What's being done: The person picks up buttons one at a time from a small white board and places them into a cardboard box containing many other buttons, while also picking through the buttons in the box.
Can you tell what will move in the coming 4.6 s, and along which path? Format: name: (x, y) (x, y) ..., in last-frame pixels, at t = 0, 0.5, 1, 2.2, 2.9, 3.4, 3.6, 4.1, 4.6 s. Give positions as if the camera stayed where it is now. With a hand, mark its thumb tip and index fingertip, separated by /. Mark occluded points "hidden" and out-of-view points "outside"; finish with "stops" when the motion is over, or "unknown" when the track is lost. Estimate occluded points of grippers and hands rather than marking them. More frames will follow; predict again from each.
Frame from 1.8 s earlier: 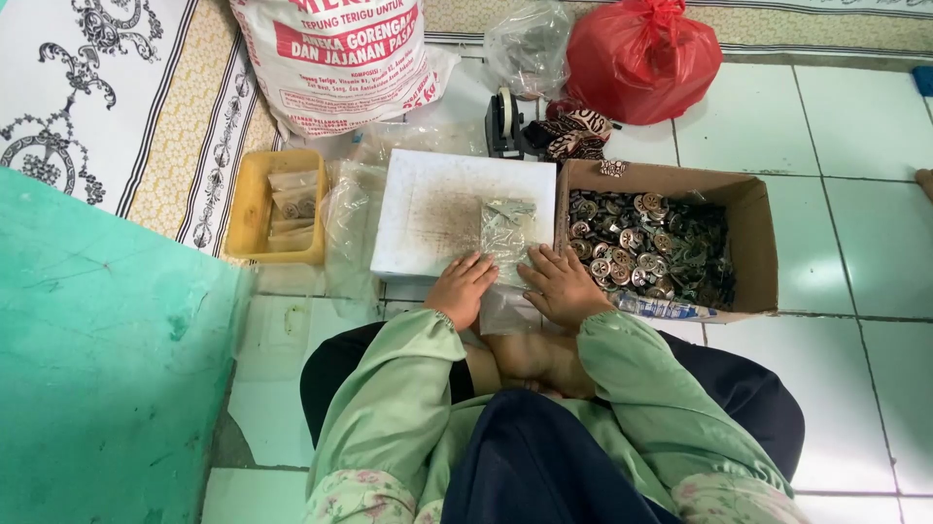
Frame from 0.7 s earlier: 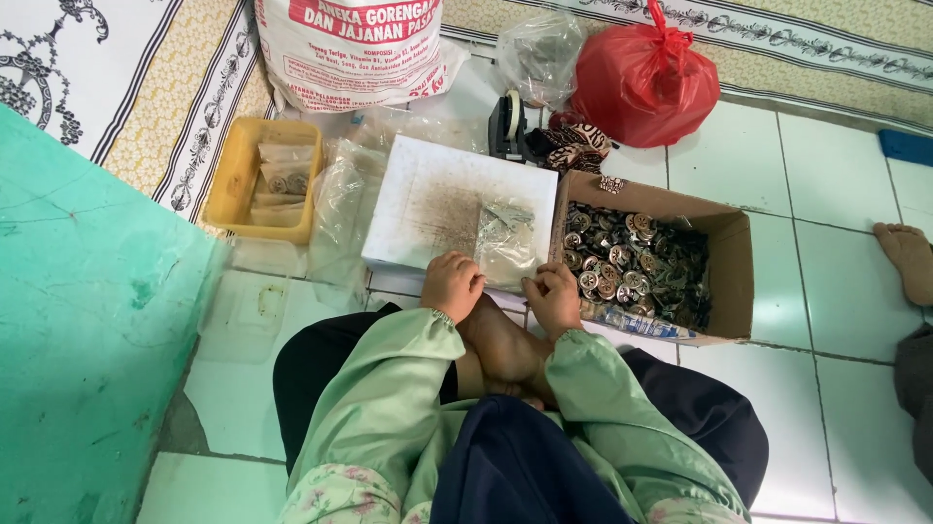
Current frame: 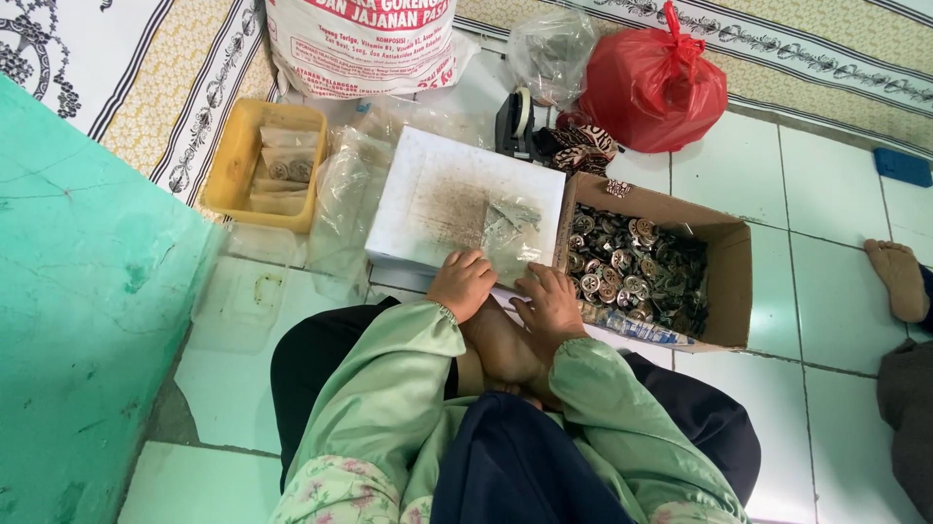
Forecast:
left hand: (493, 279)/(488, 280) (488, 277)/(485, 273) (494, 276)/(489, 282) (492, 274)/(484, 275) (492, 269)/(485, 263) (503, 283)/(507, 265) (503, 299)/(508, 261) (489, 303)/(507, 262) (488, 292)/(505, 260)
right hand: (512, 300)/(518, 282) (525, 286)/(525, 277) (525, 283)/(534, 268) (517, 274)/(519, 269) (523, 273)/(515, 265) (523, 266)/(523, 259) (527, 268)/(527, 256) (500, 309)/(515, 264) (504, 308)/(513, 264)

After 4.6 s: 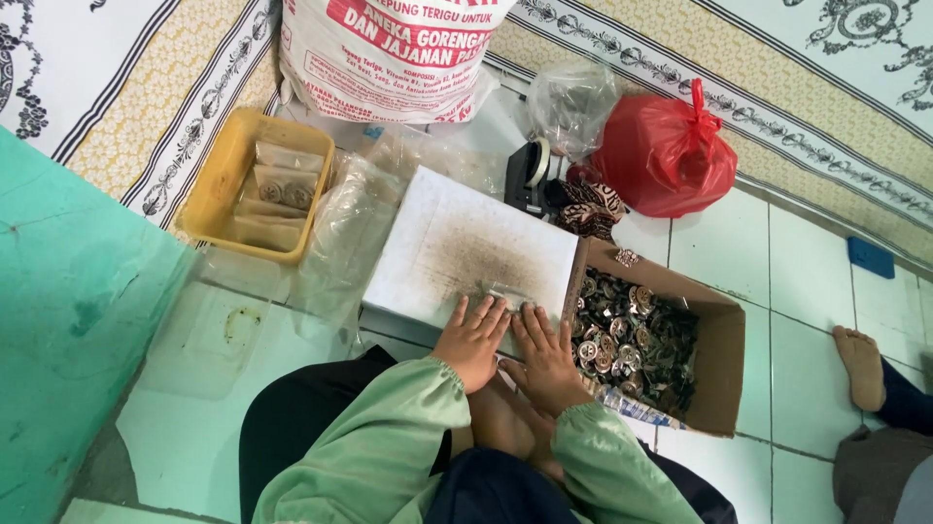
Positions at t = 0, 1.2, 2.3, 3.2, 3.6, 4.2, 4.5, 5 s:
left hand: (490, 349)/(511, 315) (498, 329)/(496, 327) (502, 337)/(496, 335) (509, 317)/(503, 316) (512, 312)/(500, 314) (502, 319)/(515, 318) stops
right hand: (501, 363)/(515, 317) (537, 211)/(543, 214) (532, 231)/(550, 224) (545, 309)/(553, 299) (538, 321)/(547, 314) (534, 321)/(543, 314) (526, 321)/(541, 318) (518, 348)/(523, 322)

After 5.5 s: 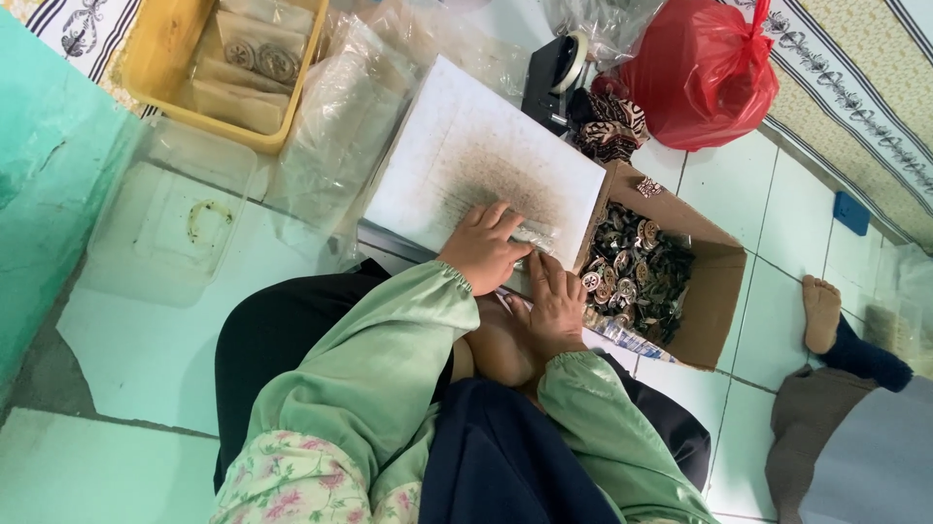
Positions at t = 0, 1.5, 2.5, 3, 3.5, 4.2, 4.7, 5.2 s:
small clear plastic packet of metal parts: (534, 243) (482, 131) (286, 73) (268, 69) (268, 69) hidden hidden hidden
left hand: (510, 260)/(525, 250) (398, 115)/(372, 97) (115, 34)/(126, 55) (162, 53)/(152, 44) (437, 247)/(438, 227) (510, 359)/(527, 335) (565, 367)/(577, 339) (562, 358)/(575, 335)
right hand: (507, 297)/(533, 253) (462, 115)/(460, 114) (231, 27)/(228, 17) (287, 176)/(284, 158) (448, 293)/(454, 264) (511, 356)/(522, 334) (590, 347)/(581, 329) (603, 311)/(604, 297)

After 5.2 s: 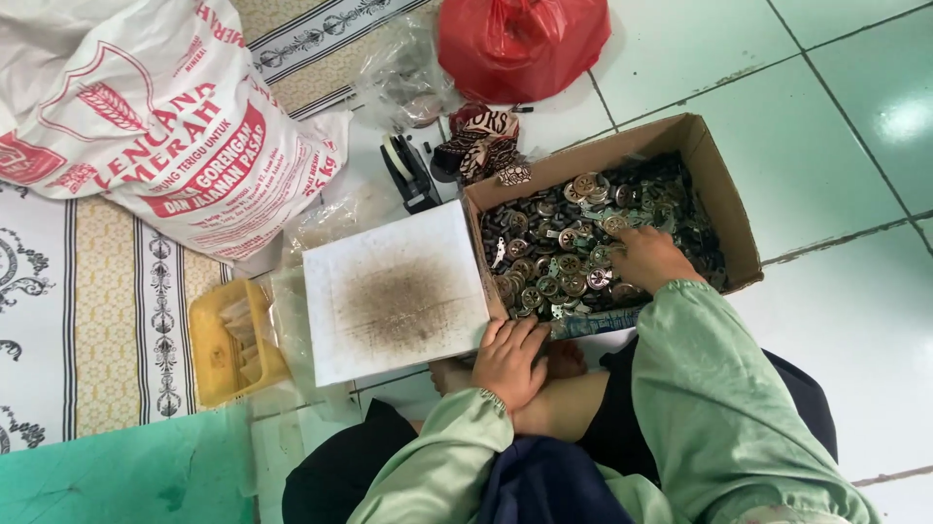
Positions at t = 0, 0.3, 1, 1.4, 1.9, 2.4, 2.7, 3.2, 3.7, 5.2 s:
left hand: (547, 358)/(547, 326) (546, 356)/(545, 326) (538, 356)/(540, 324) (538, 356)/(542, 326) (536, 357)/(537, 327) (534, 355)/(536, 328) stops
right hand: (613, 256)/(620, 235) (556, 261)/(580, 240) (553, 298)/(532, 272) (624, 230)/(627, 215) (577, 290)/(558, 249) (574, 263)/(566, 248) (559, 294)/(545, 266) (547, 271)/(547, 254) (539, 295)/(535, 276) (556, 265)/(546, 245)

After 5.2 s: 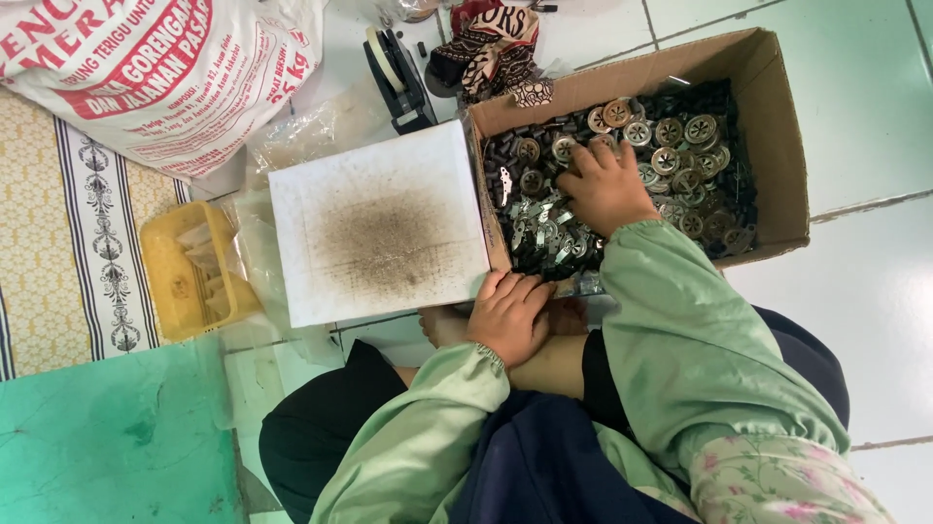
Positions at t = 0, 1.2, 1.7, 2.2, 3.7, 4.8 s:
left hand: (547, 306)/(549, 286) (555, 313)/(549, 291) (536, 247)/(536, 246) (527, 238)/(531, 236) (503, 329)/(498, 326) (399, 263)/(398, 262)
right hand: (576, 204)/(568, 179) (546, 237)/(548, 231) (554, 214)/(548, 213) (559, 210)/(562, 208) (594, 246)/(591, 229) (435, 243)/(425, 238)

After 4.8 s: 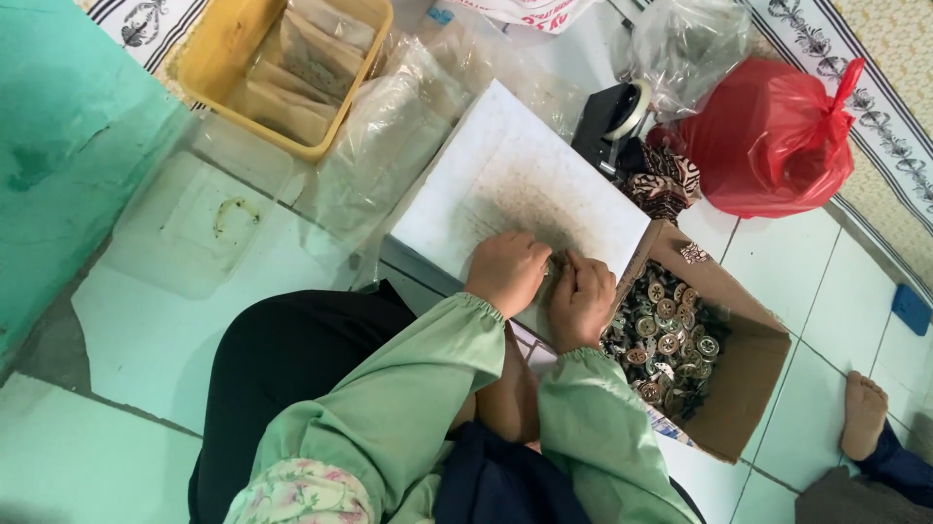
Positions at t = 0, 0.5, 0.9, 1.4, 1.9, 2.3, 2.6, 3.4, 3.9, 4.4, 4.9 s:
small flat silver metal piece: (553, 266) (557, 252) (568, 251) (600, 269) stops
left hand: (540, 256)/(540, 254) (549, 254)/(547, 250) (568, 258)/(564, 256) (569, 389)/(557, 376) (573, 415)/(554, 388) (556, 499)/(540, 461) (514, 517)/(501, 512) (534, 452)/(501, 429) (610, 389)/(637, 371) (618, 389)/(633, 379) (629, 390)/(636, 380)
right hand: (568, 265)/(566, 254) (574, 261)/(566, 251) (587, 259)/(584, 245) (573, 374)/(573, 359) (577, 395)/(566, 387) (553, 459)/(564, 455) (506, 485)/(529, 474) (621, 395)/(643, 372) (615, 373)/(618, 371) (674, 352)/(667, 341) (645, 327)/(644, 328)

